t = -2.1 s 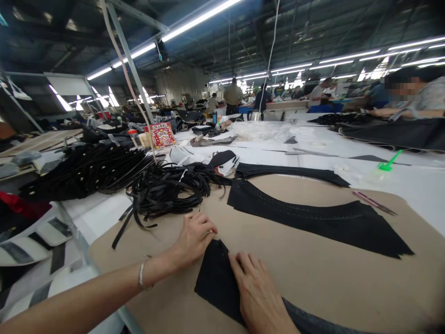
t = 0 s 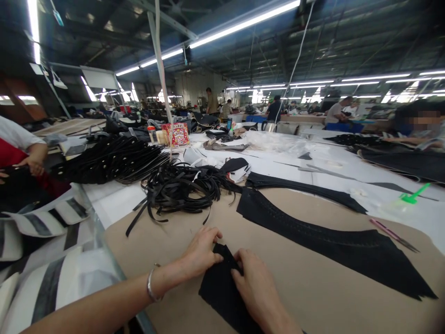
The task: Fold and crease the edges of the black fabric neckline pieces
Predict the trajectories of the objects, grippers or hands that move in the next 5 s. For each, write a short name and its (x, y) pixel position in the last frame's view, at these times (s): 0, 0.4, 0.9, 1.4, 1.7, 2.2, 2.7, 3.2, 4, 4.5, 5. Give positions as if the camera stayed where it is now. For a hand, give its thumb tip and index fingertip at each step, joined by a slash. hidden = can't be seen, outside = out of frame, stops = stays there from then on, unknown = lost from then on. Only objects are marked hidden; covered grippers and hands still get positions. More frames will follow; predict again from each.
black curved fabric neckline piece: (228, 295) (227, 293) (226, 299) (230, 302) (233, 302) (231, 303) (231, 305) (233, 306) (235, 297) (229, 295) (227, 296)
left hand: (220, 260)/(222, 240) (227, 259)/(226, 256) (225, 261)/(230, 266) (226, 264)/(234, 267) (227, 264)/(232, 268) (225, 264)/(232, 265) (230, 266)/(235, 268) (228, 266)/(237, 267) (221, 251)/(229, 253) (219, 260)/(231, 260) (217, 267)/(230, 259)
right hand: (239, 272)/(233, 267) (239, 269)/(236, 260) (239, 259)/(234, 259) (245, 259)/(239, 265) (246, 261)/(240, 265) (245, 268)/(241, 259) (245, 259)/(241, 262) (251, 259)/(242, 261) (245, 263)/(238, 252) (239, 266)/(230, 260) (247, 276)/(229, 259)

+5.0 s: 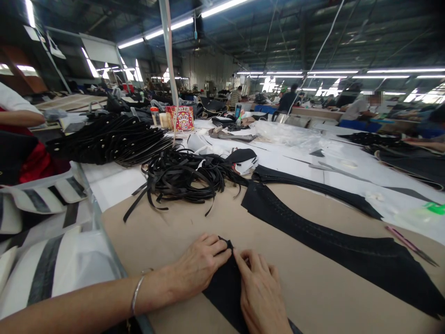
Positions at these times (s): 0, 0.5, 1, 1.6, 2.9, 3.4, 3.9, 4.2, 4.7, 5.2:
black curved fabric neckline piece: (227, 293) (223, 291) (220, 290) (220, 286) (224, 287) (224, 293) (248, 323) outside outside outside
left hand: (219, 263)/(233, 256) (214, 261)/(231, 255) (213, 263)/(229, 257) (212, 264)/(229, 255) (215, 265)/(227, 258) (215, 263)/(227, 259) (236, 264)/(251, 265) (239, 267)/(250, 277) (236, 272)/(254, 284) (236, 279)/(262, 291)

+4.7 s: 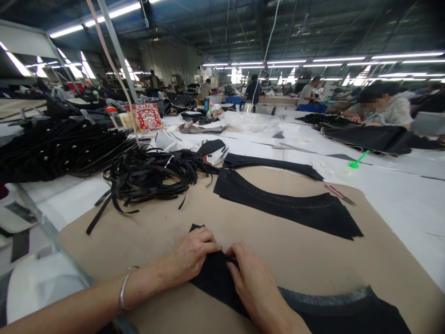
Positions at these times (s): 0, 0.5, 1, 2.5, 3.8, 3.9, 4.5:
black curved fabric neckline piece: (235, 301) (242, 303) (246, 306) (269, 316) outside outside outside
left hand: (208, 249)/(224, 255) (208, 255)/(230, 258) (219, 262)/(236, 266) (246, 292)/(265, 295) (254, 323)/(275, 320) (251, 327)/(277, 321) (259, 324)/(290, 323)
right hand: (234, 265)/(227, 262) (243, 271)/(233, 274) (245, 272)/(234, 279) (277, 301)/(268, 306) (285, 322)/(277, 331) (292, 327)/outside outside

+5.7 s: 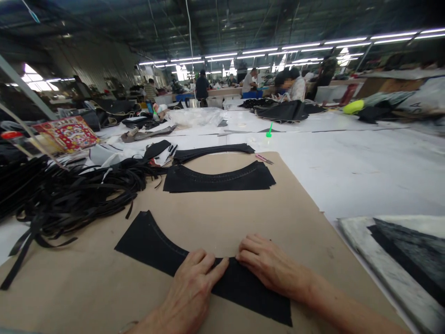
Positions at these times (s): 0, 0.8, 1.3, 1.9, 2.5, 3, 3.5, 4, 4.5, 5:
black curved fabric neckline piece: (222, 284) (194, 270) (196, 270) (202, 272) (204, 272) (207, 273) (205, 273) (200, 271) (190, 276) (193, 281)
left hand: (209, 274)/(230, 260) (227, 271)/(246, 263) (233, 273)/(253, 259) (240, 270)/(258, 256) (244, 267)/(262, 254) (248, 266)/(266, 251) (246, 265)/(264, 247) (253, 268)/(258, 263) (268, 293)/(266, 278) (263, 271)/(270, 269)
right hand: (241, 261)/(241, 268) (254, 261)/(258, 263) (263, 256)/(264, 259) (274, 254)/(266, 256) (279, 255)/(266, 254) (292, 255)/(268, 247) (282, 245)/(271, 239) (277, 266)/(278, 258) (281, 276)/(282, 279) (280, 281)/(280, 283)

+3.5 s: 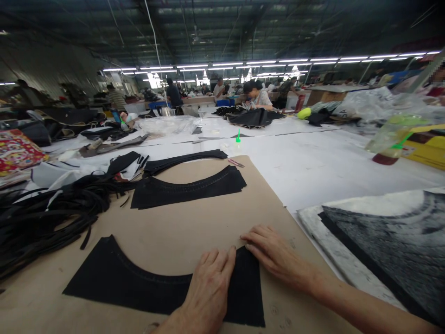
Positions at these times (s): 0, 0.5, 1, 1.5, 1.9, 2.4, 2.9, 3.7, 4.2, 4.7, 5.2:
black curved fabric neckline piece: (175, 293) (169, 293) (152, 302) (156, 308) (158, 310) (162, 312) (163, 316) (181, 330) (178, 308) (165, 328) (165, 326)
left hand: (218, 273)/(235, 250) (225, 275)/(229, 269) (233, 299)/(233, 283) (229, 276)/(234, 273) (235, 275)/(244, 281) (244, 278)/(250, 284) (242, 281)/(249, 291) outside/(257, 321) (180, 326)/(195, 297) outside outside
right hand: (250, 245)/(241, 241) (246, 268)/(246, 259) (243, 278)/(246, 281) (242, 283)/(245, 285) (241, 284)/(244, 289) (247, 287)/(243, 293) (246, 292)/(246, 303) (269, 304)/(278, 316) (258, 333)/outside outside (248, 332)/outside

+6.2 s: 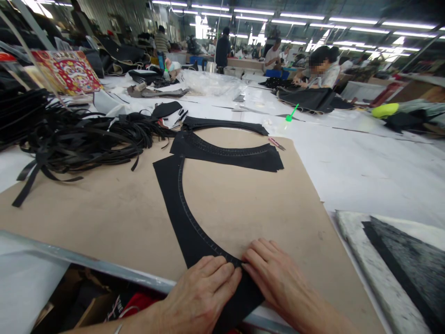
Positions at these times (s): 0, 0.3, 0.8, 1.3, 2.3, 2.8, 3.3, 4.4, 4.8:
left hand: (229, 290)/(245, 272) (230, 292)/(244, 272) (226, 288)/(244, 274) (222, 283)/(242, 266) (227, 281)/(240, 274) (238, 264)/(239, 269) (241, 268)/(241, 272) (243, 264)/(240, 270) (235, 264)/(239, 269)
right hand: (249, 264)/(244, 271) (249, 259)/(247, 269) (252, 271)/(243, 263) (253, 271)/(246, 273) (256, 277)/(242, 274) (262, 291)/(244, 273) (263, 291)/(247, 282) (261, 292)/(248, 281) (260, 293)/(251, 290)

